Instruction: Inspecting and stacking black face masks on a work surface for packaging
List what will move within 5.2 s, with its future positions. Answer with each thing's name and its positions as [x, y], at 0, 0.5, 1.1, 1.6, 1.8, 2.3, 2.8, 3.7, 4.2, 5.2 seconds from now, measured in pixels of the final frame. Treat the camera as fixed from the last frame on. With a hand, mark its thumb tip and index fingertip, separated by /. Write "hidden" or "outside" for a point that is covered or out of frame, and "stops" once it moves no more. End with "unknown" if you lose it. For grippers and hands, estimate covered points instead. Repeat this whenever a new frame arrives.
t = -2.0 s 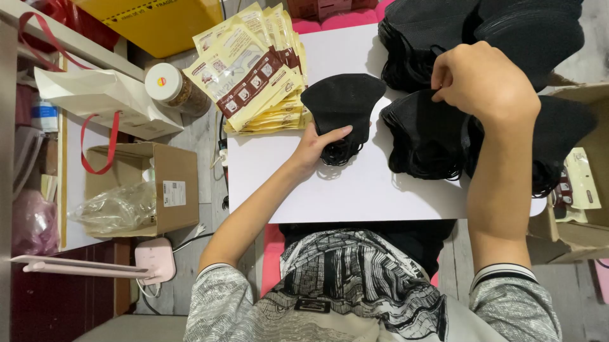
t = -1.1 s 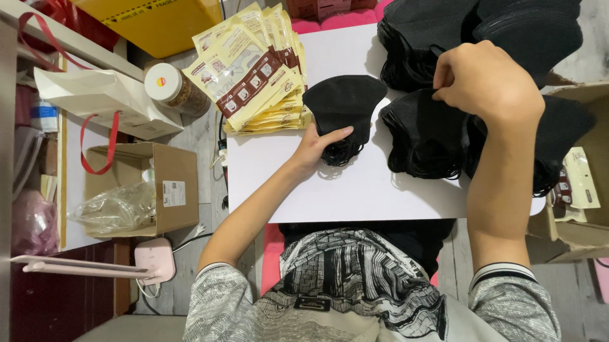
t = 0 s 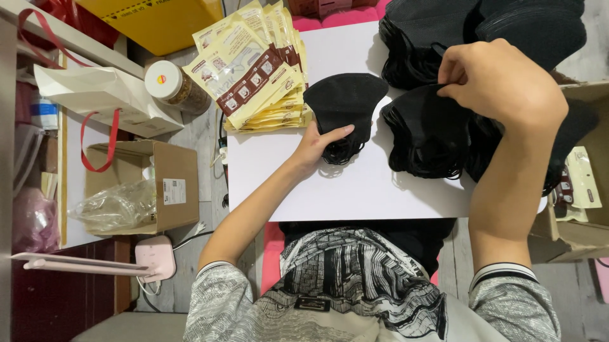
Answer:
black face mask: [433, 119] [433, 115] [434, 109] [436, 104] [437, 101] [437, 94] [434, 90] [422, 92] [410, 100] [397, 129]
right hand: [447, 96]/[448, 90] [441, 91]/[439, 86] [437, 81]/[447, 75] [441, 76]/[449, 69] [443, 70]/[448, 66] [443, 59]/[448, 55] [445, 54]/[452, 48] [443, 56]/[444, 47] [434, 73]/[426, 63] [415, 107]/[413, 100]

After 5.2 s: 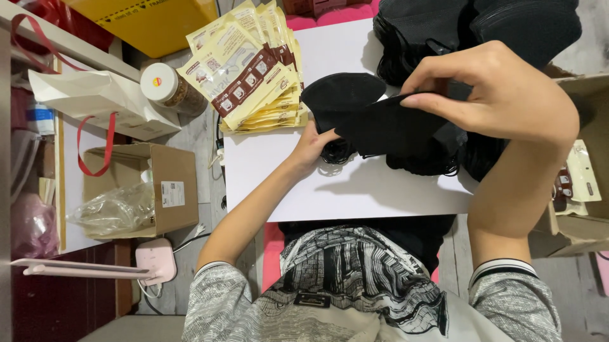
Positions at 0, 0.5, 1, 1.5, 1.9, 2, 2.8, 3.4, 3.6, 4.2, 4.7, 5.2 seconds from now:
black face mask: [391, 127] [384, 132] [371, 146] [373, 141] [344, 148] [341, 144] [342, 115] [341, 116] [342, 116] hidden hidden hidden
left hand: [346, 131]/[347, 116] [347, 133]/[348, 121] [347, 129]/[348, 117] [343, 130]/[344, 121] [346, 126]/[345, 111] [344, 127]/[343, 111] [346, 137]/[342, 132] [343, 139]/[338, 123] [341, 140]/[334, 119] [301, 112]/[339, 112] [337, 134]/[348, 120] [332, 124]/[350, 124]
right hand: [409, 105]/[407, 98] [408, 112]/[394, 103] [390, 129]/[388, 120] [389, 121]/[386, 113] [365, 130]/[364, 126] [362, 126]/[364, 123] [366, 94]/[381, 91] [368, 98]/[381, 88] [365, 97]/[377, 77] [366, 96]/[361, 72] stops

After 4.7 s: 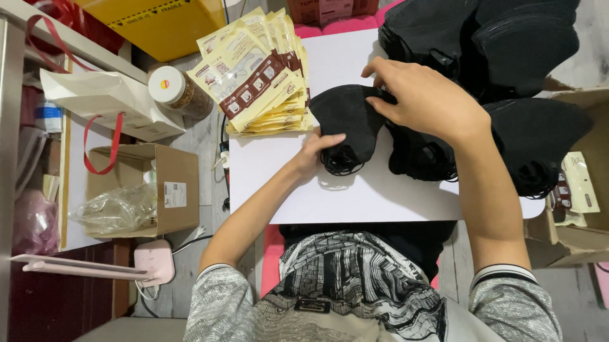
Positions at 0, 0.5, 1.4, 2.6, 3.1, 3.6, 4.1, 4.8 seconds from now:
left hand: [342, 139]/[352, 126] [337, 129]/[354, 129] [351, 141]/[361, 133] [351, 139]/[359, 129] [340, 152]/[355, 131] [345, 160]/[373, 127] [353, 163]/[361, 135] [356, 140]/[356, 120]
right hand: [372, 102]/[370, 80] [372, 101]/[369, 79] [375, 102]/[372, 83] [364, 118]/[365, 87] [359, 119]/[356, 87] [357, 118]/[354, 87] [361, 116]/[360, 84] [361, 112]/[361, 82]

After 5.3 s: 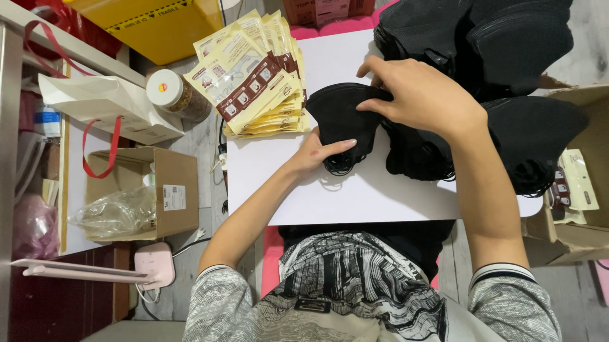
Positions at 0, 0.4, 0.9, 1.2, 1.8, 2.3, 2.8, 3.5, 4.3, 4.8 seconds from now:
black face mask: [422, 140] [422, 140] [422, 140] [422, 140] [422, 140] [422, 140] [416, 129] [416, 129] [410, 126] hidden
left hand: [353, 144]/[356, 128] [351, 140]/[355, 125] [350, 137]/[353, 122] [349, 135]/[351, 119] stops
right hand: [362, 107]/[365, 78] [384, 91]/[389, 66] [424, 95]/[431, 78] [429, 99]/[432, 82] [430, 103]/[430, 85] [430, 104]/[429, 91] [431, 104]/[432, 95] [433, 102]/[435, 100] [438, 91]/[443, 89] [436, 48]/[435, 44]

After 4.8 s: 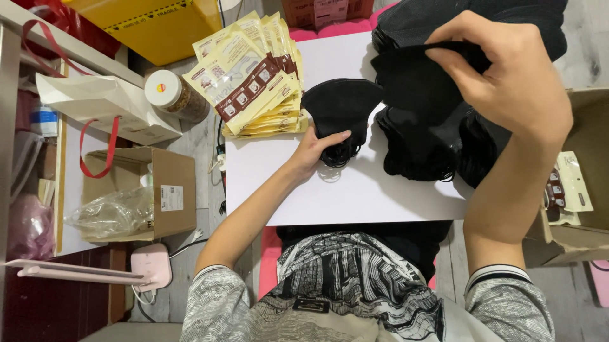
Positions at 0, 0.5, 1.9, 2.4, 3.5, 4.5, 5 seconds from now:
stack of black face masks: [341, 113] [337, 112] [344, 101] [343, 109] [347, 115] [349, 120] [345, 117]
black face mask: [422, 87] [393, 103] [356, 147] [345, 116] [348, 118] hidden hidden
left hand: [348, 135]/[349, 119] [349, 134]/[348, 117] [351, 127]/[350, 107] [343, 134]/[335, 113] [346, 142]/[347, 125] [346, 133]/[353, 113] [344, 127]/[351, 111]
right hand: [435, 49]/[434, 45] [400, 70]/[406, 63] [367, 133]/[368, 126] [368, 101]/[376, 96] [365, 99]/[386, 92] [367, 102]/[364, 79] [365, 110]/[362, 76]

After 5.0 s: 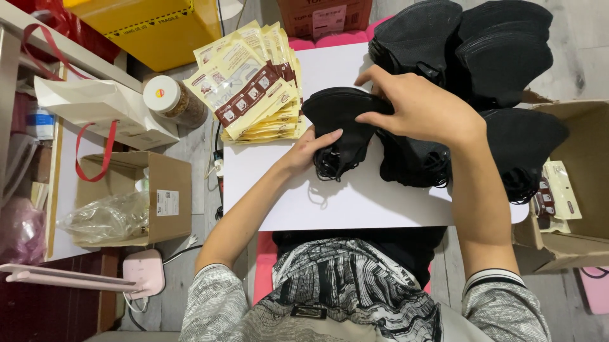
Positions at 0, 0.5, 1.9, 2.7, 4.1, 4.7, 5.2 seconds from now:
stack of black face masks: [343, 124] [356, 179] [339, 174] [341, 173] [359, 177] [370, 167] [363, 153]
left hand: [341, 134]/[349, 118] [338, 193]/[348, 158] [333, 188]/[334, 166] [335, 184]/[342, 167] [353, 187]/[351, 160] [365, 181]/[374, 172] [347, 157]/[338, 161]
right hand: [363, 117]/[360, 85] [368, 184]/[356, 133] [326, 189]/[338, 134] [336, 186]/[345, 135] [368, 183]/[371, 163] [384, 172]/[389, 151] [374, 157]/[382, 130]

